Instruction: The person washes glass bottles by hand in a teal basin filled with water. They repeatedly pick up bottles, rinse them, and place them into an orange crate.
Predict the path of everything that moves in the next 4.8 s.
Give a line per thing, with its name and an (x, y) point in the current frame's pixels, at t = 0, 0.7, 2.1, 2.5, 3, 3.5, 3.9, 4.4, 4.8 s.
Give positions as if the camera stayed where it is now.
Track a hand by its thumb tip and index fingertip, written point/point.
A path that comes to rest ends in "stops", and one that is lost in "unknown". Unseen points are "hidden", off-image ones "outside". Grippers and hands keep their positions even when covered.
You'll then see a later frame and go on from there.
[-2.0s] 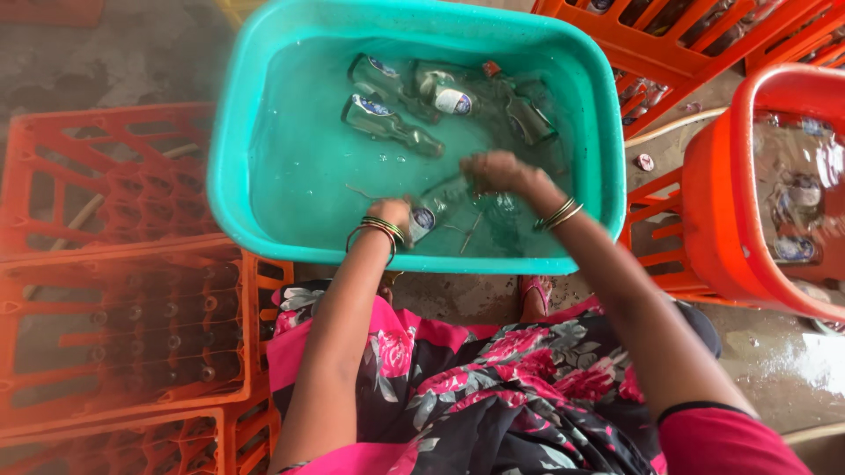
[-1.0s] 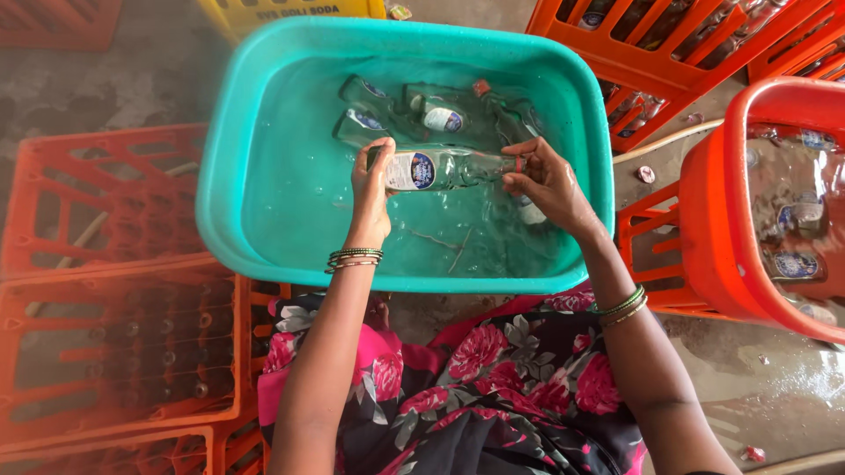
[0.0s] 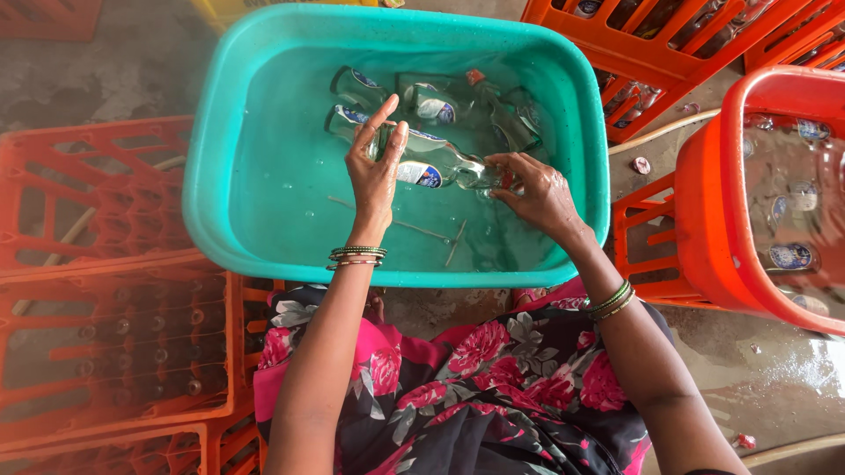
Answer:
clear glass soda bottle with blue and white label: (440, 166) (423, 153) (395, 138) (433, 82) (42, 311) (115, 320) hidden hidden hidden
clear glass soda bottle with blue and white label: (347, 125) (347, 125) (347, 125) (347, 125) (347, 125) (347, 125) (347, 125) (385, 151) (409, 105)
left hand: (409, 126)/(398, 98) (374, 137)/(367, 80) (358, 128)/(380, 107) (460, 116)/(440, 89) (88, 312)/(40, 295) (95, 319)/(82, 324) (90, 311)/(81, 316) (49, 242)/(54, 236) (374, 125)/(366, 108)
right hand: (491, 196)/(487, 160) (481, 203)/(473, 189) (460, 152)/(445, 176) (464, 138)/(449, 163) (423, 280)/(409, 248) (461, 293)/(453, 263) (466, 224)/(463, 224) (425, 183)/(420, 139) (455, 107)/(438, 60)

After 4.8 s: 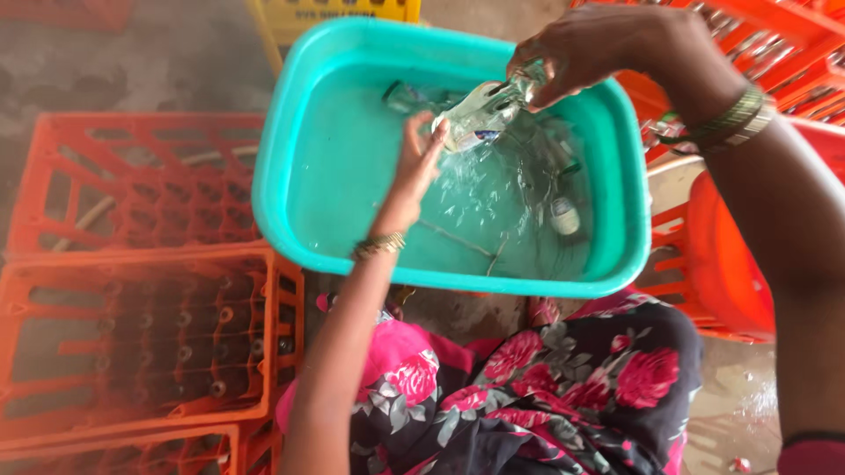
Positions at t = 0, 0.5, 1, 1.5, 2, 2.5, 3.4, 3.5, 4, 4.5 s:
clear glass soda bottle with blue and white label: (486, 112) (436, 198) (435, 215) (499, 172) (502, 181) (496, 177) (557, 191) (577, 195) (593, 213) (614, 202)
left hand: (443, 129)/(428, 114) (422, 182)/(392, 167) (407, 210)/(395, 190) (451, 180)/(432, 168) (447, 149)/(455, 168) (423, 147)/(432, 163) (503, 173)/(498, 162) (527, 178)/(517, 166) (559, 192)/(541, 168) (595, 187)/(577, 156)
right hand: (532, 117)/(514, 75) (463, 218)/(461, 186) (472, 235)/(468, 202) (519, 169)/(520, 142) (568, 171)/(563, 158) (560, 179)/(555, 166) (630, 181)/(619, 202) (652, 189)/(636, 209) (618, 256)/(628, 232) (626, 242)/(641, 221)

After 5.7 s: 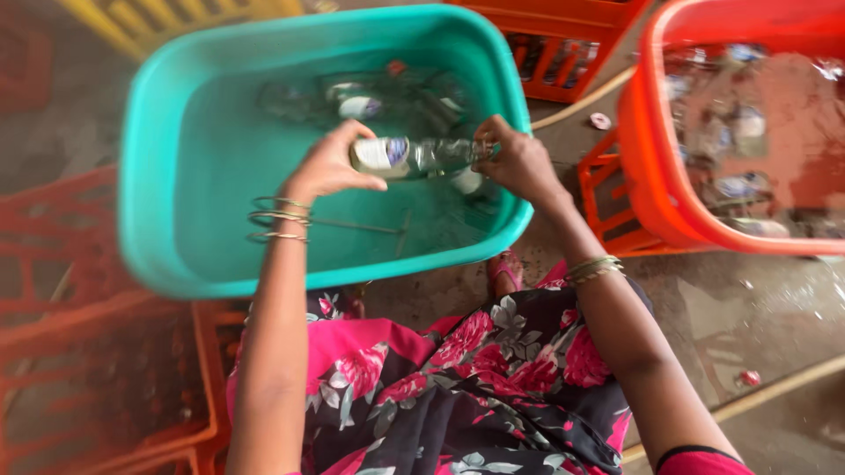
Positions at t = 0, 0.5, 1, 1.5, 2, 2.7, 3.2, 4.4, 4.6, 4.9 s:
clear glass soda bottle with blue and white label: (416, 156) (409, 190) (416, 195) (412, 192) (415, 197) (415, 197) (395, 165) (374, 150) (376, 155) (383, 158)
left hand: (384, 187)/(374, 140) (371, 197)/(374, 174) (382, 202)/(383, 182) (374, 202)/(374, 180) (382, 204)/(375, 177) (384, 208)/(377, 182) (385, 200)/(377, 160) (310, 136)/(332, 150) (317, 137)/(341, 156) (324, 138)/(349, 157)
right hand: (481, 164)/(485, 136) (449, 199)/(447, 177) (450, 201)/(446, 177) (451, 198)/(449, 177) (458, 206)/(456, 183) (461, 212)/(462, 196) (426, 155)/(432, 136) (428, 116)/(440, 119) (430, 110)/(444, 119) (437, 115)/(450, 122)

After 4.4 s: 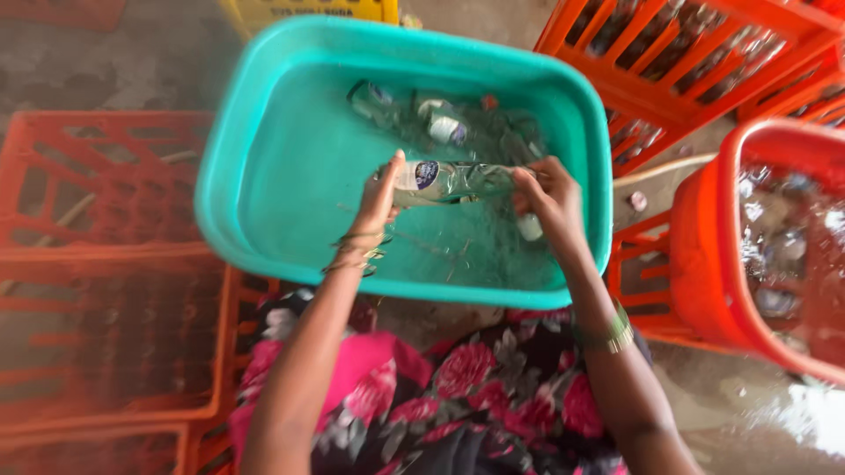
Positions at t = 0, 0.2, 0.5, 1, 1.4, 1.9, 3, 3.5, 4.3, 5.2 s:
clear glass soda bottle with blue and white label: (452, 182) (451, 187) (456, 191) (465, 181) (479, 181) (477, 174) (451, 131) (376, 130) (368, 130) (379, 127)
left hand: (395, 152)/(404, 168) (399, 154)/(410, 177) (402, 156)/(416, 179) (416, 152)/(421, 155) (448, 137)/(437, 150) (459, 129)/(442, 136) (443, 118)/(446, 103) (357, 102)/(352, 116) (344, 107)/(356, 111) (338, 99)/(352, 101)
right hand: (518, 169)/(524, 173) (522, 164)/(528, 174) (528, 170)/(534, 179) (541, 173)/(540, 195) (518, 221)/(534, 193) (511, 222)/(528, 196) (465, 222)/(468, 213) (473, 148)/(478, 153) (414, 158)/(410, 125) (460, 124)/(449, 130)

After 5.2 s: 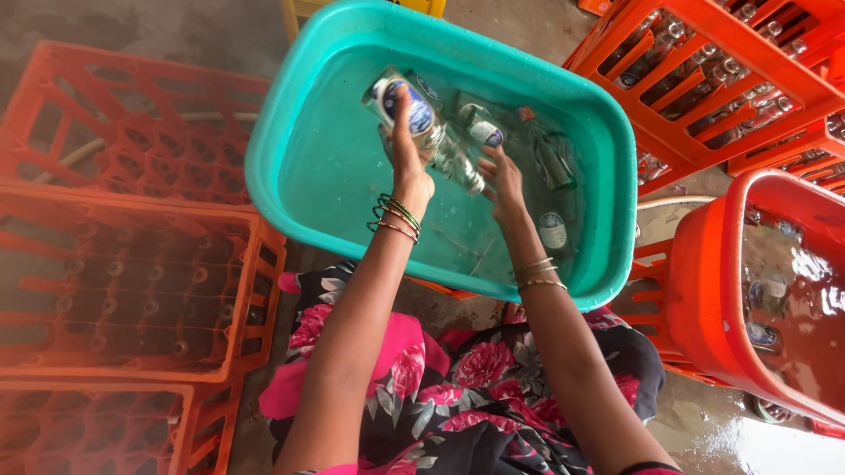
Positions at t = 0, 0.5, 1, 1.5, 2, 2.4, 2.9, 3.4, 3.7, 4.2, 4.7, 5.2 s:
clear glass soda bottle with blue and white label: (422, 129) (415, 133) (424, 121) (432, 126) (472, 94) (133, 161) outside hidden hidden hidden hidden hidden
clear glass soda bottle with blue and white label: (486, 132) (486, 132) (486, 132) (486, 132) (486, 132) (486, 132) (486, 132) (486, 132) (486, 132) (485, 175) (476, 147) (437, 202)
left hand: (398, 98)/(401, 101) (360, 105)/(393, 105) (370, 106)/(422, 90) (375, 105)/(428, 98) (493, 113)/(490, 115) (149, 151)/(135, 132) outside (64, 348)/(50, 350) (68, 360)/(52, 358) (96, 333)/(80, 326) (410, 168)/(416, 145) (417, 181)/(390, 169)
right hand: (498, 139)/(484, 142) (478, 109)/(466, 100) (436, 184)/(455, 129) (443, 188)/(460, 139) (480, 144)/(477, 144) (439, 236)/(420, 176) (464, 284)/(456, 258) (483, 272)/(478, 252) (491, 181)/(497, 147) (488, 192)/(485, 160) (456, 183)/(429, 128) (474, 223)/(472, 208)

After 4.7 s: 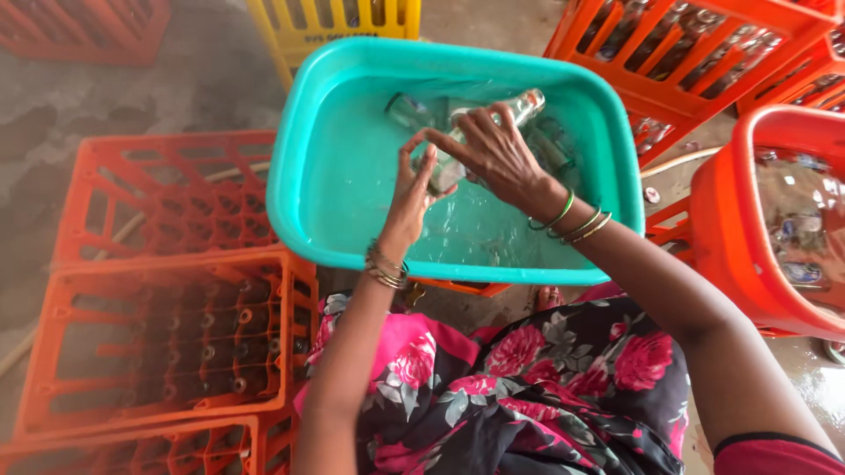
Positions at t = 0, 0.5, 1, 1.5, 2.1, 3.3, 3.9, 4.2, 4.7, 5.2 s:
clear glass soda bottle with blue and white label: (478, 139) (454, 199) (444, 218) (444, 212) (443, 214) (466, 172) (475, 172) (487, 175) (481, 170) (482, 170)
left hand: (424, 170)/(425, 151) (432, 186)/(405, 180) (420, 214)/(391, 206) (409, 238)/(397, 207) (409, 239)/(395, 204) (417, 160)/(418, 173) (419, 157)/(419, 176) (426, 157)/(435, 182) (448, 150)/(434, 142) (461, 149)/(440, 131)
right hand: (468, 177)/(433, 132) (493, 212)/(489, 199) (476, 198)/(487, 228) (480, 223)/(480, 200) (482, 226)/(478, 202) (525, 162)/(528, 155) (539, 164)/(541, 166) (546, 163)/(550, 170) (548, 178)/(543, 205) (520, 219)/(529, 201)

